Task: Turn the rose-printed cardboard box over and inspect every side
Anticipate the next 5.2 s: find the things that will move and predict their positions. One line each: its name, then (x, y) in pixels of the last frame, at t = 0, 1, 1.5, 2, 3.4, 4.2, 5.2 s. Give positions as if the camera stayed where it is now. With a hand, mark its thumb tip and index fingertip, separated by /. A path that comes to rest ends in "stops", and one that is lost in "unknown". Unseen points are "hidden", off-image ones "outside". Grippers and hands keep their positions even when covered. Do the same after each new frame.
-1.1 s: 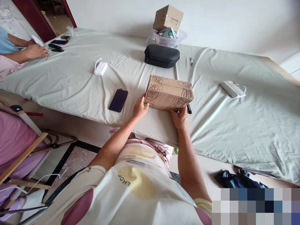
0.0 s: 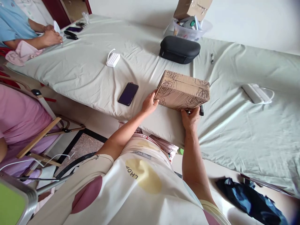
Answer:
rose-printed cardboard box: (182, 91) (181, 91) (179, 90) (178, 90) (184, 91) (182, 90) (175, 95)
left hand: (157, 100)/(157, 90) (158, 98)/(157, 90) (156, 100)/(156, 90) (155, 101)/(156, 92) (156, 100)/(158, 91) (155, 100)/(158, 90) (162, 95)/(156, 84)

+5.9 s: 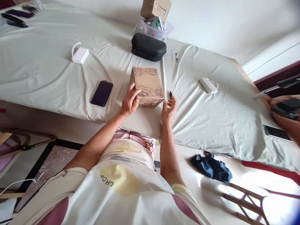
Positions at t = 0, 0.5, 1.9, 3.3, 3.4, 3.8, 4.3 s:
rose-printed cardboard box: (147, 87) (148, 87) (148, 87) (156, 85) (156, 84) (154, 86) (152, 83)
left hand: (140, 100)/(141, 90) (138, 99)/(139, 87) (137, 98)/(138, 88) (142, 102)/(139, 97) (141, 101)/(138, 97) (140, 103)/(140, 104) (140, 102)/(139, 106)
right hand: (164, 101)/(168, 97) (157, 108)/(159, 109) (155, 109)/(158, 109) (164, 101)/(168, 94) (157, 102)/(158, 99) (156, 105)/(157, 107) (154, 104)/(159, 95)

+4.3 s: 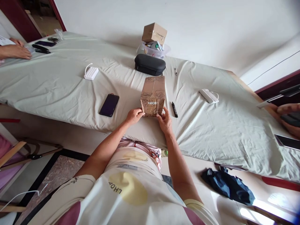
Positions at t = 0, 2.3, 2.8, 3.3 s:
rose-printed cardboard box: (153, 96) (154, 101) (153, 101) (151, 102)
right hand: (156, 115)/(161, 107) (157, 115)/(165, 105) stops

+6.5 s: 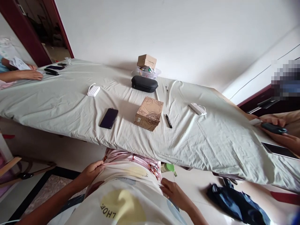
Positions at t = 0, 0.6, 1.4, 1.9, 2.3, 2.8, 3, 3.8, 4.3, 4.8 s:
rose-printed cardboard box: (150, 113) (150, 113) (148, 107) (146, 108) (145, 107) (149, 108) (149, 109) (149, 108) (149, 110) (146, 112)
left hand: (104, 165)/(104, 173) (141, 119)/(139, 109) (136, 111)/(137, 108) (134, 113)/(135, 116) unknown
right hand: (160, 186)/(164, 192) (164, 117)/(164, 110) (151, 122)/(157, 111) (145, 123)/(153, 113) (148, 123)/(153, 114) (143, 124)/(143, 120) (144, 124)/(143, 120) (161, 118)/(160, 118) (160, 119)/(160, 119) (158, 119)/(160, 121)

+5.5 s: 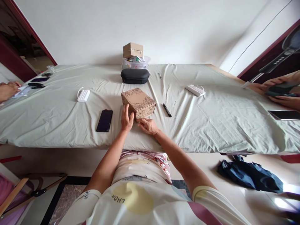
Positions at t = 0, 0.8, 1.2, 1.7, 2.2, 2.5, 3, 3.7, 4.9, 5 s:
rose-printed cardboard box: (139, 103) (140, 102) (140, 103) (144, 100) (144, 99) (144, 100) (137, 99) (139, 101) (144, 101) (143, 101)
left hand: (133, 112)/(128, 104) (138, 115)/(137, 109) (134, 113)/(133, 108) (134, 112)/(132, 110) (133, 112)/(131, 111) (133, 112)/(131, 111) (135, 115)/(132, 113) (141, 116)/(126, 104) (131, 111)/(128, 102) (129, 111)/(128, 102)
right hand: (138, 124)/(137, 121) (150, 113)/(150, 105) (153, 110)/(152, 109) (155, 109)/(157, 104) (145, 116)/(147, 110) (145, 116)/(149, 106) (148, 114)/(149, 113) (140, 120)/(140, 121) (160, 108)/(164, 105) (162, 108)/(162, 107)

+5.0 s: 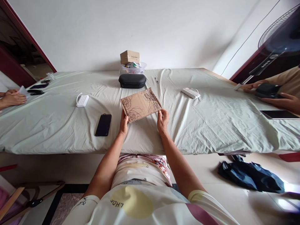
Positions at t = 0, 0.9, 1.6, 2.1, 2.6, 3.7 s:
rose-printed cardboard box: (141, 105) (139, 106) (138, 108) (134, 106) (132, 108) (136, 108)
left hand: (127, 114)/(126, 106) (132, 117)/(126, 107) (131, 115)/(125, 109) (127, 114)/(121, 109) (124, 113)/(114, 110) (135, 118)/(132, 111)
right hand: (159, 111)/(159, 110) (157, 111)/(155, 113) (154, 112)/(154, 115) (151, 113)/(152, 115) (143, 120)/(148, 124) (152, 113)/(152, 112)

